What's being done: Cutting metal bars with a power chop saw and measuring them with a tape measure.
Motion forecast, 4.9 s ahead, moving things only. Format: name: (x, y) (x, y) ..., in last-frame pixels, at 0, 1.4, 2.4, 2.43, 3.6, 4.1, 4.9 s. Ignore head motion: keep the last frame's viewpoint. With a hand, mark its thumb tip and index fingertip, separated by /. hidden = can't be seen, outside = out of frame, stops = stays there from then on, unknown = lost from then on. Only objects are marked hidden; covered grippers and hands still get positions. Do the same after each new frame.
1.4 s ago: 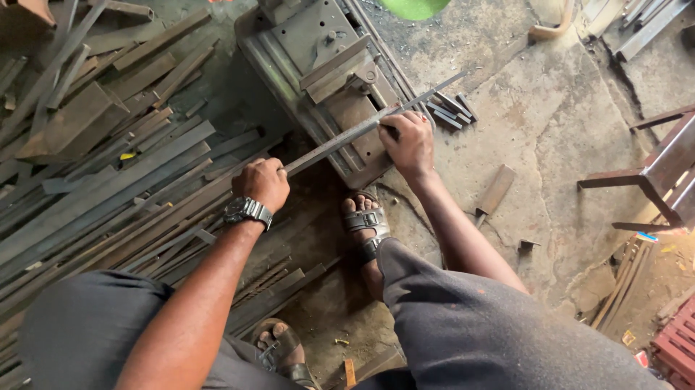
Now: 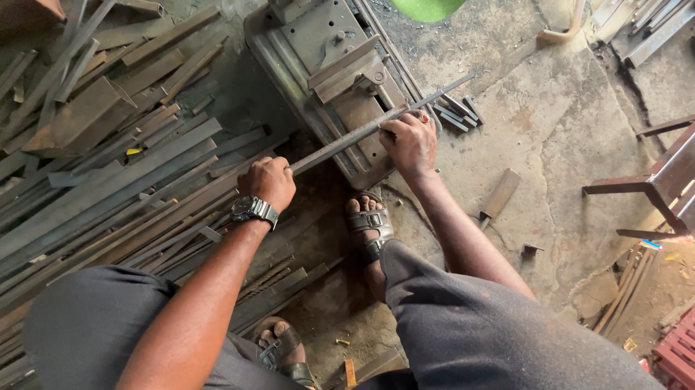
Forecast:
small dark marker: (389, 134) (398, 156) (399, 157) (399, 157) (372, 167) (363, 153) (370, 172)
right hand: (382, 135)/(384, 124) (388, 154)/(388, 148) (389, 155)/(389, 148) (389, 155)/(389, 148) (358, 164)/(361, 158) (353, 150)/(356, 144) (358, 179)/(364, 174)

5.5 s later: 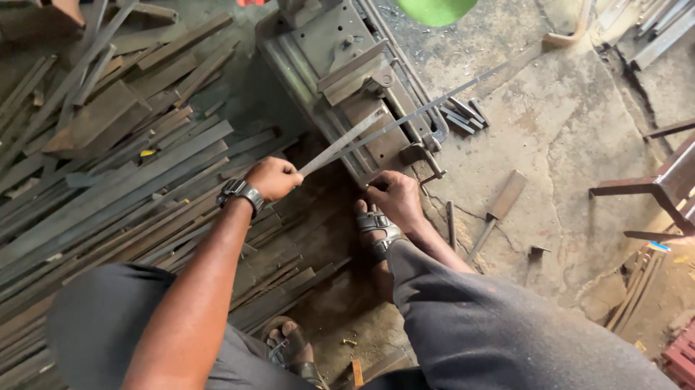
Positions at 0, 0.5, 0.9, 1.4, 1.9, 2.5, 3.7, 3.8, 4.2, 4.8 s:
long thin metal bar: (410, 116) (424, 108) (425, 107) (423, 107) (424, 108) (424, 109) (437, 109) (436, 108) (440, 105) (441, 103)
small dark marker: (377, 186) (377, 188) (379, 189) (381, 183) (382, 147) (377, 146) (387, 184) stops
left hand: (300, 179)/(294, 181) (305, 163)/(299, 164) (302, 166)/(296, 167) (303, 166)/(297, 167) (303, 166)/(298, 168) (303, 167)/(299, 169) (295, 174)/(288, 173) (299, 170)/(294, 170) (305, 162)/(299, 164) (305, 167)/(300, 168)
right hand: (371, 188)/(372, 181) (370, 190)/(370, 181) (371, 191)/(372, 182) (373, 187)/(373, 179) (369, 145)/(375, 139) (367, 144)/(372, 139) (378, 184)/(380, 173) (376, 185)/(378, 174) stops

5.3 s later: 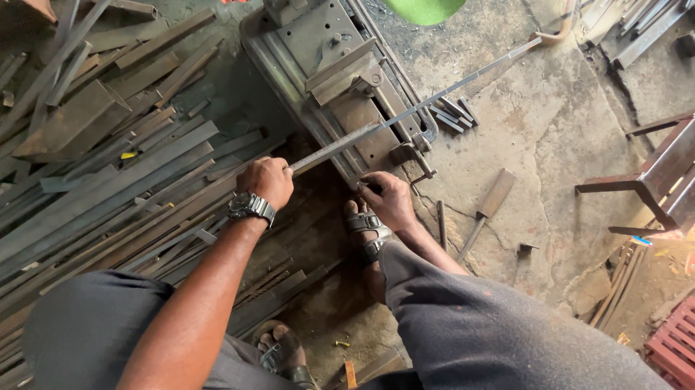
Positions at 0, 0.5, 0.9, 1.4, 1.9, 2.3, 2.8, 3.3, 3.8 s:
small dark marker: (372, 187) (369, 151) (364, 149) (359, 147) (443, 113) (508, 86) (472, 101) (425, 135) (381, 167)
left hand: (290, 169)/(285, 170) (288, 169)/(284, 170) (287, 168)/(284, 170) (289, 169)/(285, 170) (292, 169)/(287, 173) (292, 167)/(285, 171) (291, 167)/(285, 170) (293, 167)/(287, 169) (325, 151)/(304, 132)
right hand: (362, 188)/(364, 177) (359, 150)/(364, 142) (356, 150)/(360, 141) (351, 151)/(357, 142) (452, 120)/(449, 119) (502, 89)/(502, 85) (467, 103)/(466, 98) (409, 134)/(409, 121) (375, 173)/(370, 160)

